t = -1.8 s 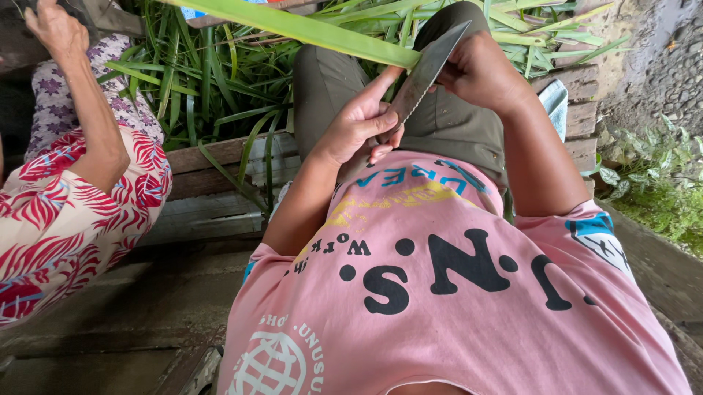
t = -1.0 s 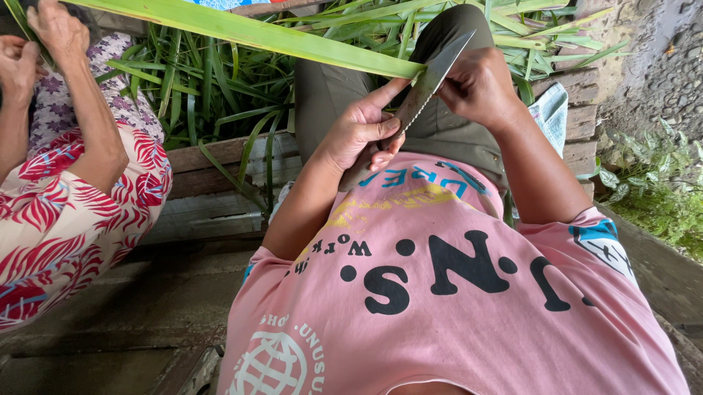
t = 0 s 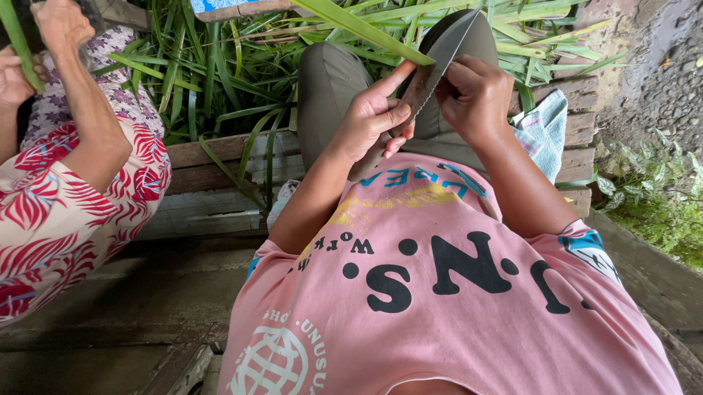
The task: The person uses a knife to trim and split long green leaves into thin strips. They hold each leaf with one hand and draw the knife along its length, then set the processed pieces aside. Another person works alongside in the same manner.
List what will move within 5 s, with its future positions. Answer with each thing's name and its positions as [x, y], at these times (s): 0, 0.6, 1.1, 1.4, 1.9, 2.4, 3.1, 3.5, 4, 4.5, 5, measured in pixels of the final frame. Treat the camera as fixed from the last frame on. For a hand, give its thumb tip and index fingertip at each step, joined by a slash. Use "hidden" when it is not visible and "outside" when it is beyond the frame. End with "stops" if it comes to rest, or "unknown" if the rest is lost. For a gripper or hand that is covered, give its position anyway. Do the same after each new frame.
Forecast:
serrated knife with wooden handle: [423, 84] [362, 48] [388, 59] [401, 72] [354, 57] [400, 68] [323, 58] [338, 56] [297, 62] [224, 56] [371, 65]
long green palm leaf with thin midrib: [368, 32] [386, 30] [410, 55] [412, 67] [437, 56] [454, 89] [436, 82] [428, 87] [414, 72] [434, 67] [387, 47]
left hand: [411, 108]/[413, 59] [361, 70]/[358, 27] [388, 80]/[377, 34] [397, 91]/[390, 43] [354, 68]/[342, 23] [398, 87]/[386, 41] [325, 57]/[311, 19] [340, 62]/[329, 21] [291, 54]/[262, 19] [230, 75]/[193, 50] [362, 89]/[335, 32]
right hand: [449, 80]/[455, 92] [454, 80]/[448, 80] [432, 72]/[422, 66] [422, 59]/[416, 68] [447, 79]/[441, 82] [418, 77]/[413, 69] [451, 76]/[451, 83] [427, 75]/[427, 77] [446, 58]/[449, 66] [468, 16]/[465, 27] [391, 42]/[391, 55]

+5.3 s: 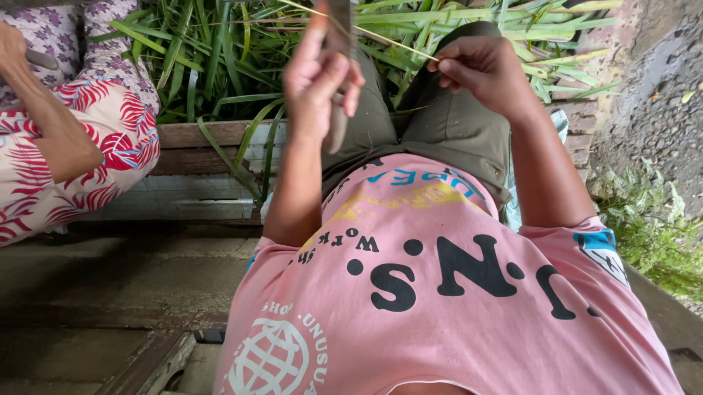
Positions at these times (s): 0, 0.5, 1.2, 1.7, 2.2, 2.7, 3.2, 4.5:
serrated knife with wooden handle: [338, 46] [269, 49] [410, 74] [409, 74] [351, 52] [402, 71] [402, 70] [423, 89]
long green palm leaf with thin midrib: [373, 36] [371, 49] [386, 45] [396, 41] [401, 59] [392, 32] [390, 32] [408, 24]
left hand: [342, 59]/[319, 8] [264, 40]/[228, 1] [406, 92]/[396, 37] [402, 92]/[395, 38] [352, 64]/[332, 14] [399, 85]/[388, 33] [398, 86]/[390, 35] [425, 100]/[424, 40]
right hand: [438, 65]/[434, 68] [484, 84]/[476, 88] [452, 84]/[443, 91] [451, 84]/[442, 93] [462, 100]/[454, 107] [429, 69]/[428, 63] [433, 66]/[432, 72] [440, 54]/[438, 64]

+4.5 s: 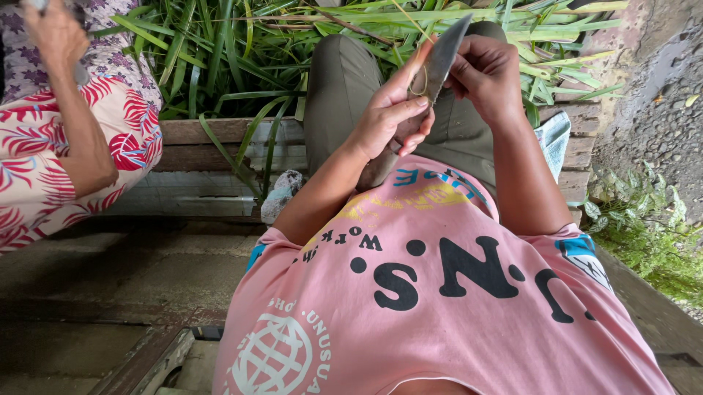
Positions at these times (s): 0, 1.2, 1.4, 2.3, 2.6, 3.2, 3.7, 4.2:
serrated knife with wooden handle: [427, 88] [335, 57] [292, 52] [365, 60] [424, 86] [339, 60] [416, 76] [407, 66]
long green palm leaf with thin midrib: [413, 22] [424, 42] [433, 37] [414, 46] [411, 33] [544, 79] [467, 27] [379, 23]
left hand: [429, 99]/[429, 38] [338, 47]/outside [289, 37]/outside [370, 64]/[350, 9] [425, 100]/[422, 37] [344, 57]/[313, 5] [414, 87]/[408, 28] [406, 81]/[407, 75]
right hand: [445, 53]/[442, 63] [497, 78]/[489, 84] [526, 75]/[521, 72] [458, 77]/[457, 78] [452, 65]/[449, 68] [599, 12]/[591, 27] [507, 38]/[498, 43] [458, 82]/[437, 103]

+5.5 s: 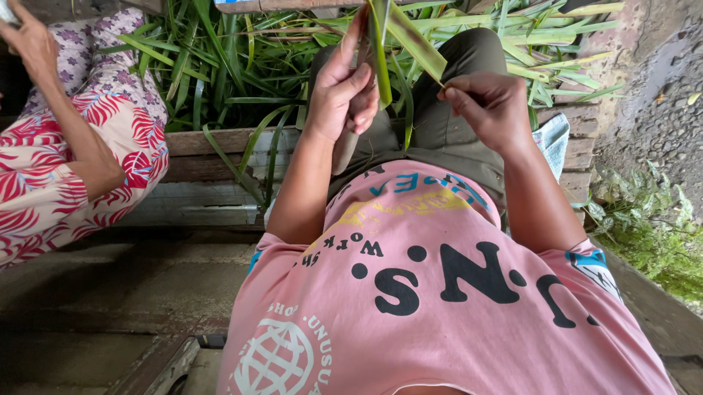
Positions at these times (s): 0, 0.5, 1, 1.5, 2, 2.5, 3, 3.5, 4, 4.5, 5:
serrated knife with wooden handle: [367, 55] [369, 46] [395, 35] [385, 26] [430, 64] [421, 62] [366, 45] [346, 28] [379, 45] [438, 96] [415, 73]
long green palm leaf with thin midrib: [412, 39] [409, 34] [433, 30] [479, 20] [435, 11] [427, 11] [408, 28] [411, 39] [456, 26] [427, 21] [411, 25]
left hand: [369, 68]/[357, 16] [372, 46]/outside [402, 27]/outside [393, 11]/outside [434, 68]/[433, 13] [420, 71]/[423, 24] [374, 27]/outside [351, 8]/outside [381, 53]/[361, 5] [438, 101]/[447, 49] [410, 82]/[413, 36]
right hand: [448, 88]/[444, 97] [451, 92]/[446, 91] [459, 79]/[458, 89] [496, 66]/[490, 65] [469, 25]/[464, 28] [453, 45]/[438, 45] [443, 67]/[437, 71] [459, 91]/[454, 92] [474, 61]/[463, 68] [470, 76]/[451, 67] [457, 75]/[449, 74]

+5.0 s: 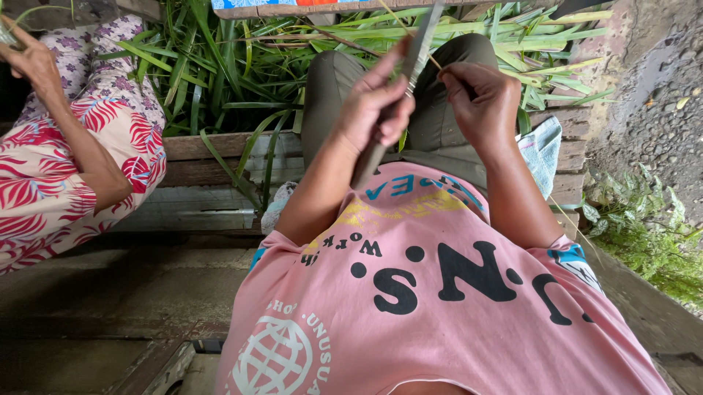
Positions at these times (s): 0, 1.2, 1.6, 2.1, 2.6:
serrated knife with wooden handle: [409, 75] [428, 93] [372, 58] [395, 69] [410, 66]
long green palm leaf with thin midrib: [404, 29] [409, 29] [414, 55] [422, 61] [441, 67]
left hand: [404, 84]/[406, 39] [428, 100]/[438, 54] [377, 61]/[374, 15] [397, 73]/[372, 22] [387, 87]/[378, 59]
right hand: [449, 77]/[441, 76] [445, 73]/[439, 84] [450, 88]/[444, 94] [440, 92]/[434, 89] [436, 19]/[431, 23]

